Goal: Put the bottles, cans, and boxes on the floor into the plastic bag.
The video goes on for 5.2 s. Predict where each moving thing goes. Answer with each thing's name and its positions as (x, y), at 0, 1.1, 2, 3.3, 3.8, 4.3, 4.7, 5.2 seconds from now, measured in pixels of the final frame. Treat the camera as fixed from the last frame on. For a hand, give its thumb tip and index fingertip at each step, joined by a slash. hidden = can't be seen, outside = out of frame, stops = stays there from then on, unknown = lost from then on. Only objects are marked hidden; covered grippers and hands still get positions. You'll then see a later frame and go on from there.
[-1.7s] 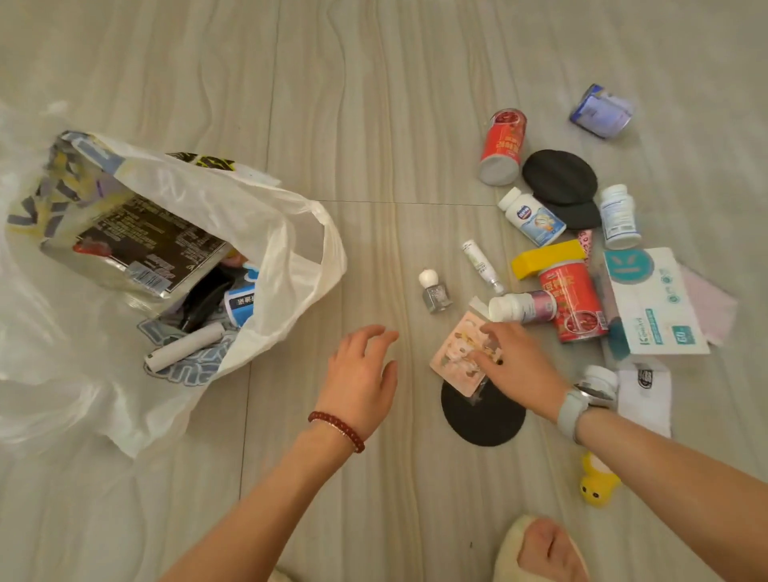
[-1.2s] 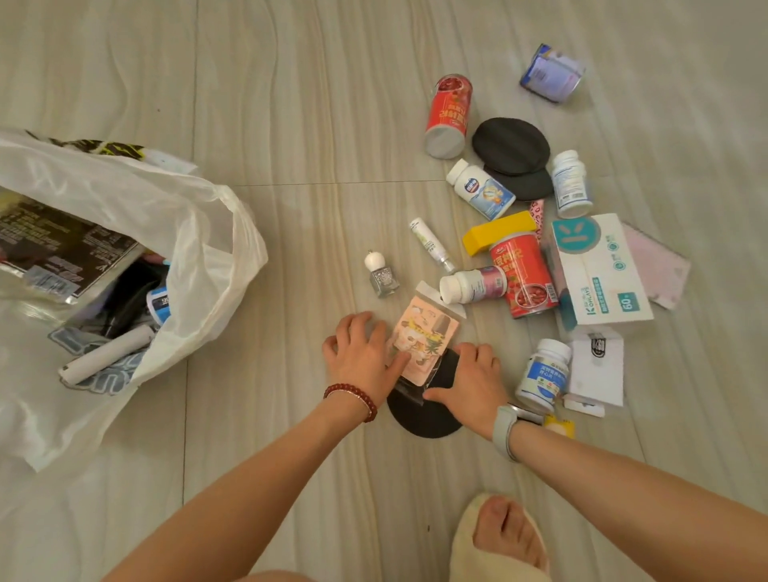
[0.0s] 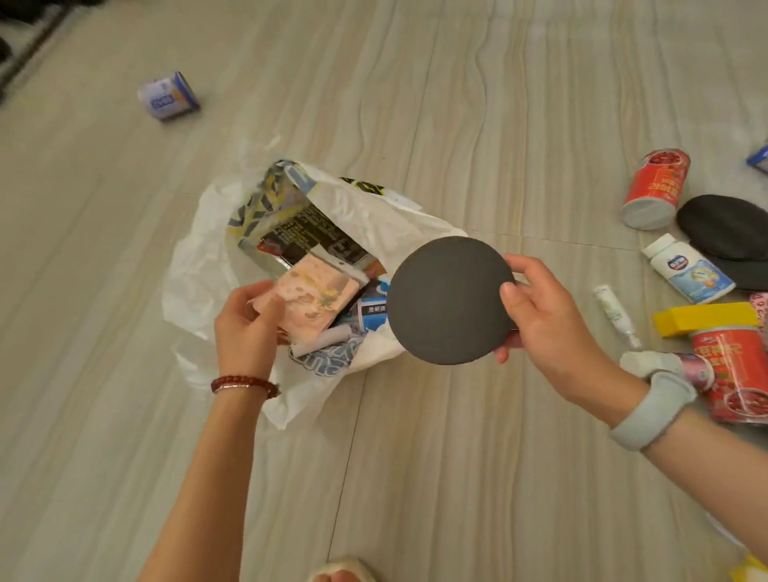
pink card packet: (310, 295) (309, 257) (309, 257) (309, 257) (309, 257) (309, 257) (309, 257) hidden
round black and brown coaster: (452, 300) (342, 263) stops
small glass bottle with white cap: (560, 333) (560, 333) (499, 358) hidden hidden hidden hidden hidden
slim white tube: (617, 314) (615, 311) (576, 292) hidden hidden hidden hidden hidden
white bottle with pink label: (672, 368) (672, 368) (672, 368) (672, 368) (686, 377) (619, 384) (415, 307) (292, 229)
white bottle with dark blue label: outside outside outside outside outside (718, 458) (581, 344) (322, 263)
left hand: (277, 298)/(277, 281) (551, 360)/(569, 335) (501, 370)/(498, 335) (526, 337)/(539, 306) (660, 402)/(669, 348) (619, 402)/(611, 358) (412, 330)/(391, 291) (298, 244)/(268, 215)
right hand: (497, 278)/(488, 259) (625, 341)/(629, 321) (591, 295)/(585, 282) (613, 375)/(589, 344) (709, 483)/(761, 463) (673, 464)/(697, 424) (553, 366)/(559, 317) (360, 309)/(338, 284)

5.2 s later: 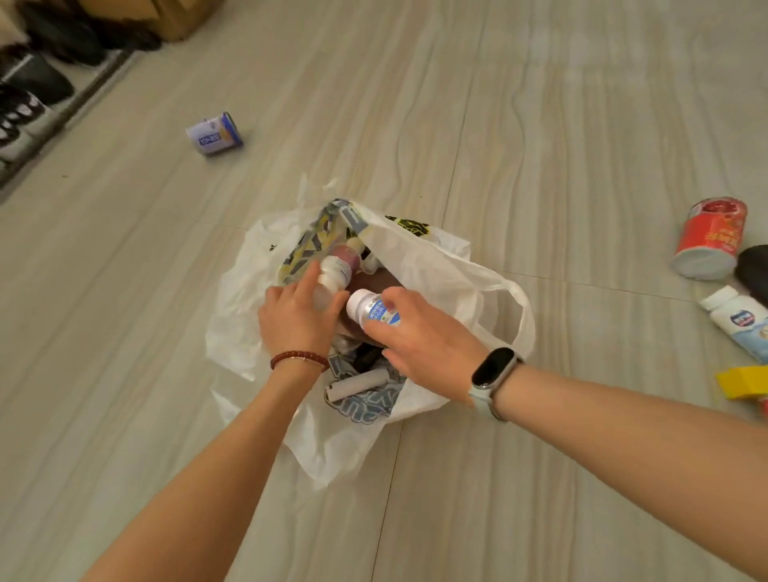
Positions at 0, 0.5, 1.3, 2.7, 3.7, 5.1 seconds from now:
white bottle with pink label: (336, 270) (349, 249) (349, 249) (349, 249) hidden hidden
long yellow box: (744, 382) (744, 382) (744, 382) (398, 325) (442, 264) (442, 264)
red can: outside outside outside (606, 422) (326, 277) hidden
white plastic bag: (354, 336) (354, 336) (354, 336) (354, 336) (382, 334) (470, 310)
left hand: (343, 287)/(314, 256) (369, 292)/(367, 268) (734, 379)/(741, 337) (419, 316)/(406, 302) (279, 281)/(245, 264) (400, 225)/(386, 219)
right hand: (405, 358)/(384, 331) (447, 323)/(430, 302) (749, 449)/outside (570, 414)/(610, 342) (325, 302)/(323, 232) (709, 225)/(696, 163)

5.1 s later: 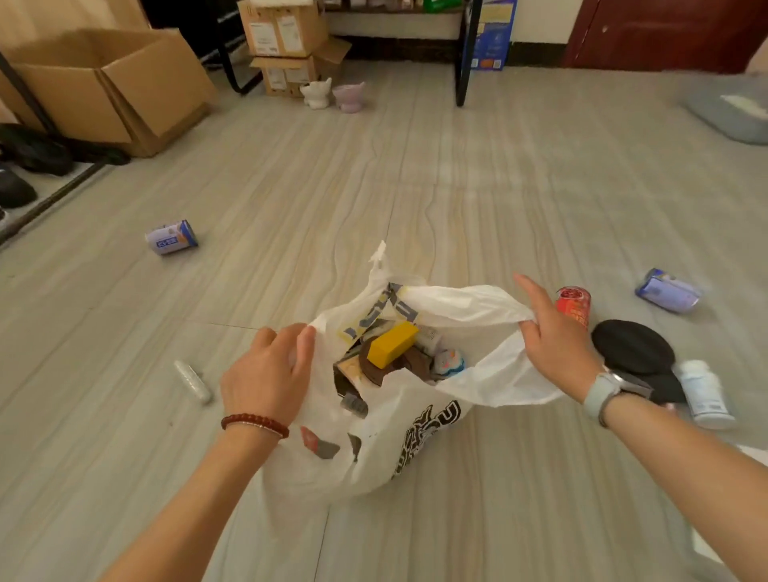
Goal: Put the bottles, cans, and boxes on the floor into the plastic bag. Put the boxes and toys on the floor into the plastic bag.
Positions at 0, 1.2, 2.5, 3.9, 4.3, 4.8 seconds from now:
white plastic bag: (390, 384) (380, 436) (386, 416) (386, 416) (383, 416) (381, 426)
white and teal box: (738, 504) (738, 504) (654, 476) (429, 354) (409, 366) (409, 366)
white smartwatch box: outside outside outside (544, 407) (460, 366) (427, 448)
left hand: (307, 324)/(302, 318) (471, 374)/(460, 356) (725, 537)/(663, 441) (447, 382)/(436, 361) (392, 412)/(382, 401) (368, 466)/(338, 485)
right hand: (523, 315)/(510, 275) (557, 383)/(536, 352) outside (533, 447)/(556, 396) (467, 409)/(468, 354) (449, 428)/(431, 397)

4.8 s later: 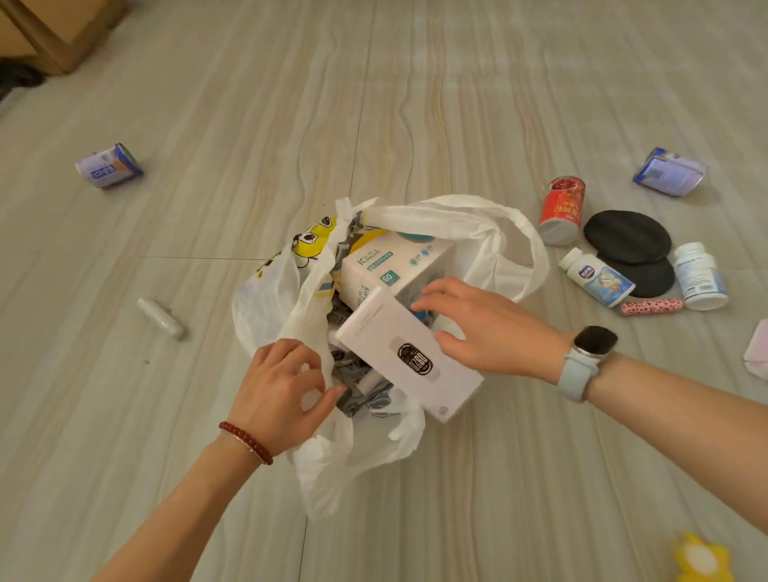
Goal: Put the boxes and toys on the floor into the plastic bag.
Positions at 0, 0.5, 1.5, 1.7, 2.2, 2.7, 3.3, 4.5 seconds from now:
white plastic bag: (366, 342) (361, 336) (360, 327) (363, 325) (302, 314) stops
white smartwatch box: (409, 355) (437, 374) (330, 342) stops
yellow duck toy: (703, 560) (703, 560) (703, 560) (703, 560) (703, 560) (698, 500) (664, 398) (448, 341)
white bottle with cartoon label: (596, 277) (596, 277) (596, 277) (596, 277) (596, 277) (596, 277) (574, 303) (409, 334)
left hand: (344, 376)/(319, 400) (342, 397)/(336, 393) (287, 375)/(279, 376) (312, 366)/(306, 350) (581, 401)/(582, 378) (587, 399)/(594, 378) (590, 326)/(594, 297) (418, 346)/(395, 310)
right hand: (428, 330)/(408, 302) (439, 380)/(455, 340) (344, 349)/(348, 333) (395, 386)/(380, 359) (698, 459)/(697, 430) (678, 510)/(686, 459) (645, 399)/(663, 364) (453, 303)/(449, 275)

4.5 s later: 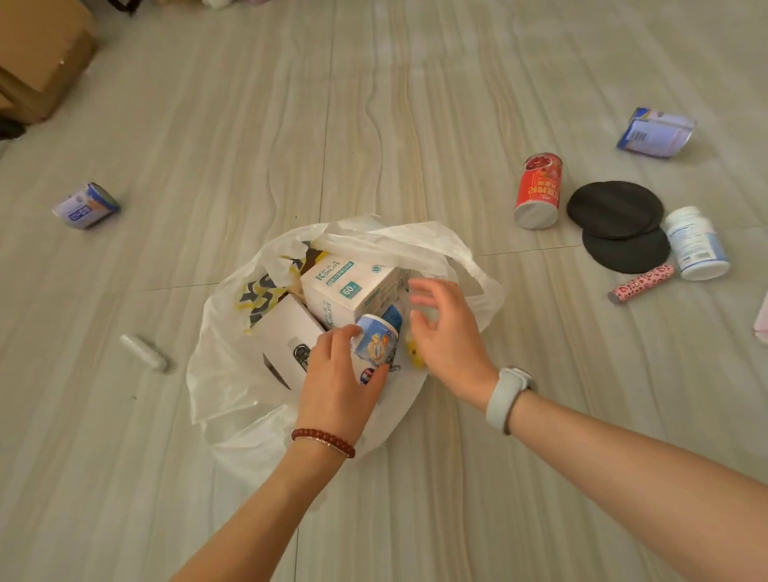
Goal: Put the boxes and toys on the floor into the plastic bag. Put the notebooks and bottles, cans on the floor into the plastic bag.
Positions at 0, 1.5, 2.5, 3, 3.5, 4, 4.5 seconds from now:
white bottle with cartoon label: (373, 348) hidden hidden (389, 350) stops
pink leopard-print tube: (641, 283) (641, 283) (645, 306) (620, 312) (452, 363) (392, 332) hidden
pink spiral notebook: (762, 319) (762, 319) outside (675, 409) (607, 449) (529, 412) (412, 308)
left hand: (383, 360)/(357, 324) (599, 236)/(611, 202) (633, 306)/(626, 299) (611, 319)/(603, 301) (446, 382)/(440, 359) (389, 337)/(384, 331) (353, 319)/(347, 291)
right hand: (414, 310)/(407, 281) (635, 287)/(630, 259) outside (640, 399)/(645, 396) (584, 445)/(628, 382) (527, 364)/(542, 366) (399, 280)/(398, 247)

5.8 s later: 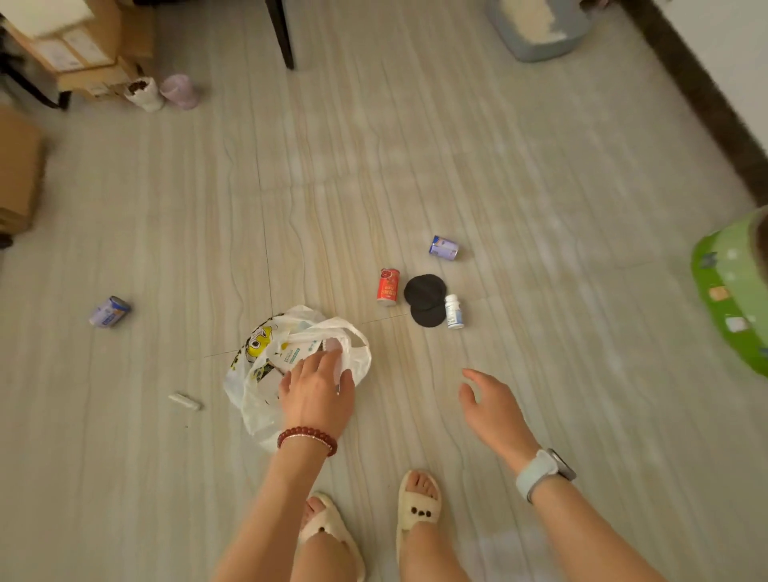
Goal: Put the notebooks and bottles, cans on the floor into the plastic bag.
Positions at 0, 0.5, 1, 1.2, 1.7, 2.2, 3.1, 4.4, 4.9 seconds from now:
white bottle with light blue label: (454, 312) (454, 312) (454, 312) (454, 312) (454, 312) (452, 308) (390, 335) (271, 378) (269, 355)
purple can: (444, 248) (444, 248) (444, 248) (444, 248) (444, 248) (442, 246) (398, 280) (268, 358) (268, 358)
left hand: (345, 368)/(339, 348) (479, 301)/(458, 275) (492, 150)/(471, 154) (480, 110)/(458, 118) (445, 191)/(428, 207) (453, 301)/(441, 306) (382, 319)/(385, 326) (279, 372)/(260, 388) (281, 351)/(264, 357)
right hand: (463, 381)/(461, 364) (656, 340)/(646, 312) (622, 107)/(601, 113) (573, 73)/(554, 86) (458, 122)/(451, 136) (436, 253)/(436, 237) (391, 286)/(382, 275) (273, 342)/(251, 343) (278, 329)/(287, 326)

